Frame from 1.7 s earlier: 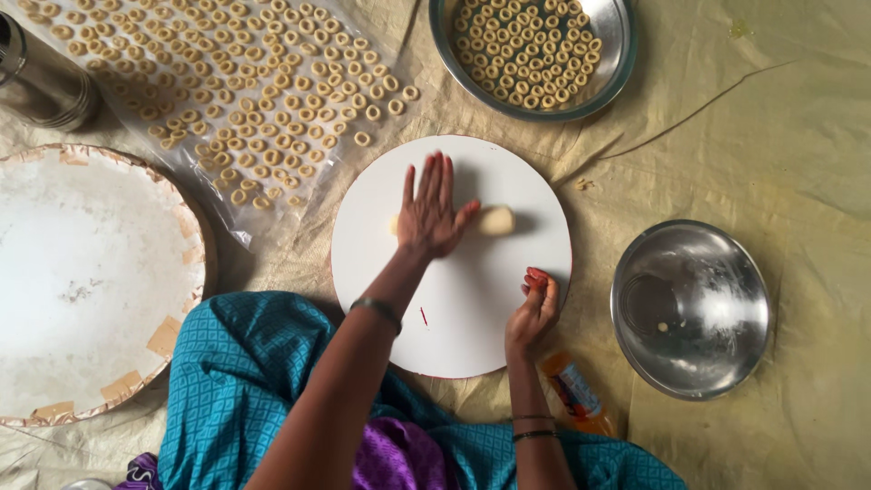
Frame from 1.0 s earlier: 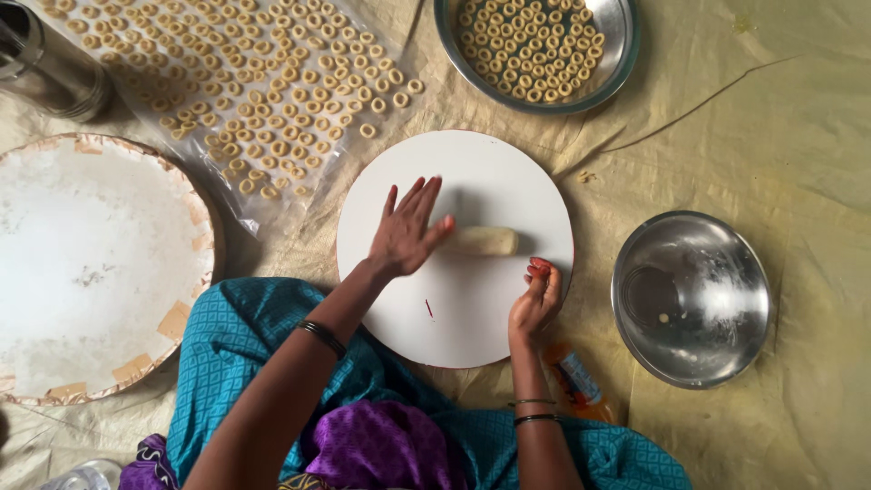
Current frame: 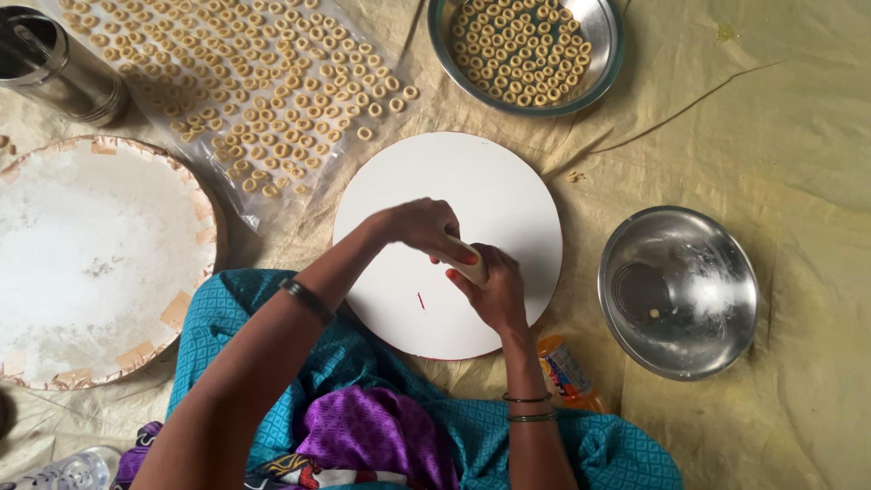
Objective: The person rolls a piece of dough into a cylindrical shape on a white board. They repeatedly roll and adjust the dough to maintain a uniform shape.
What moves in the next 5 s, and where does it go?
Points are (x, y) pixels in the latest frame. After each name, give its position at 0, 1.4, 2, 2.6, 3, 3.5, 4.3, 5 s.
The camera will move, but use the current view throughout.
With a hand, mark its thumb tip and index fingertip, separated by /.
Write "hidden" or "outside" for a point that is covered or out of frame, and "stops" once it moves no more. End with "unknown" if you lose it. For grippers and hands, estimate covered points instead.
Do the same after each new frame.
pale dough roll: (456, 256) (451, 215) (440, 219) (439, 219) (438, 219) (439, 211) (450, 232) (449, 208)
thick dough piece: hidden (621, 270) (641, 272) stops
left hand: (471, 262)/(444, 255) (469, 213)/(443, 243) (447, 232)/(444, 216) (484, 188)/(455, 150) (481, 231)/(469, 187) (491, 216)/(469, 170) (466, 207)/(434, 160) (461, 159)/(422, 122)
right hand: (446, 270)/(470, 245) (605, 260)/(621, 257) (602, 255)/(627, 242) (492, 259)/(503, 245) stops

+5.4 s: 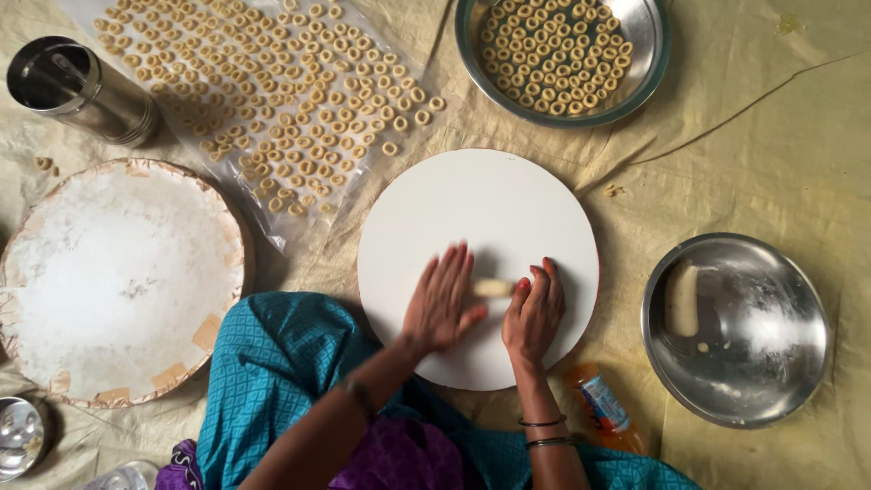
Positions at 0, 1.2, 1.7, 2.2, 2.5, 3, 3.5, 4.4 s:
pale dough roll: (472, 287) (467, 234) (463, 282) (474, 226) (467, 266) (474, 244) (471, 277) (475, 275)
left hand: (487, 309)/(465, 252) (527, 201)/(493, 155) (511, 330)/(518, 283) (550, 207)/(534, 156) (528, 280)/(521, 234) (518, 217)/(485, 170) (513, 303)/(485, 246) (478, 274)/(460, 222)
right hand: (525, 281)/(532, 269) (537, 279)/(539, 266) (545, 279)/(546, 264) stops

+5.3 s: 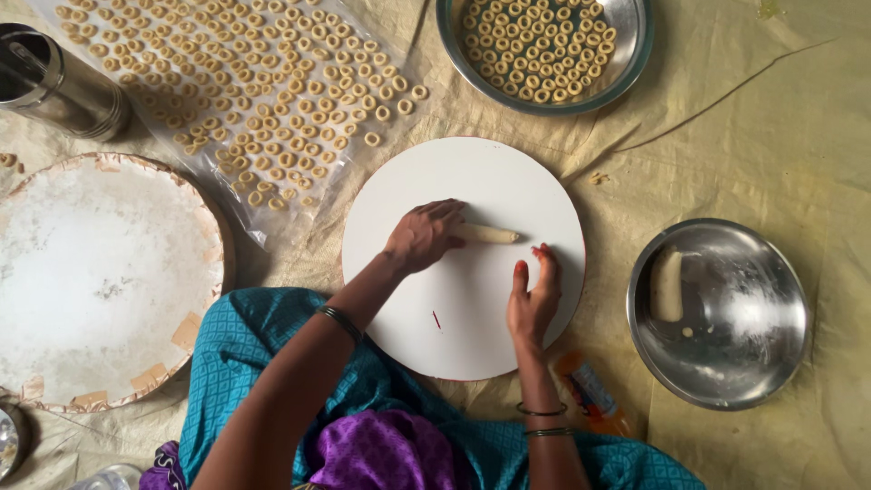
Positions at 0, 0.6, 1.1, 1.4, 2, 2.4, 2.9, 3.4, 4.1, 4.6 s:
pale dough roll: (463, 231) (471, 271) (477, 266) (485, 254) (449, 226) (447, 256) (446, 259) (444, 263) (450, 220) (447, 276)
small thin dough piece: hidden hidden (516, 282) (551, 274) (608, 306) (648, 327) stops
left hand: (466, 244)/(462, 217) (496, 278)/(483, 282) (509, 269)/(488, 279) (513, 258)/(499, 267) (463, 240)/(465, 208) (468, 294)/(470, 257) (498, 177)/(478, 129) (479, 309)/(472, 264) (508, 201)/(494, 156) (480, 314)/(477, 270)
right hand: (520, 261)/(539, 245) (482, 291)/(497, 255) (497, 278)/(507, 267) (538, 265)/(548, 258) (636, 277)/(646, 257) (521, 270)/(533, 248) stops

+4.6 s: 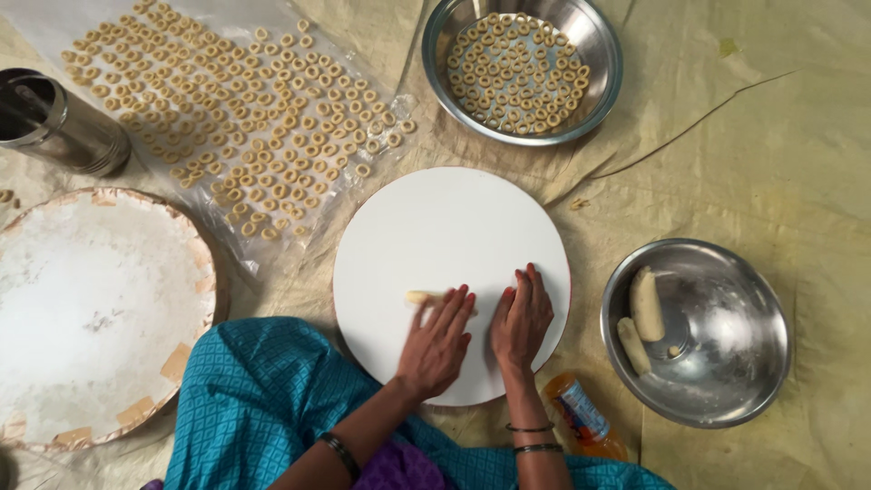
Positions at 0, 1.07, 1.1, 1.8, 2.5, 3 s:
pale dough roll: (437, 299) (450, 299) (450, 302) (447, 241) (438, 306) (436, 243)
left hand: (470, 336)/(466, 293) (479, 327)/(451, 275) (477, 337)/(451, 285) (460, 201)/(425, 165) (480, 348)/(455, 296) (494, 213)/(471, 168)

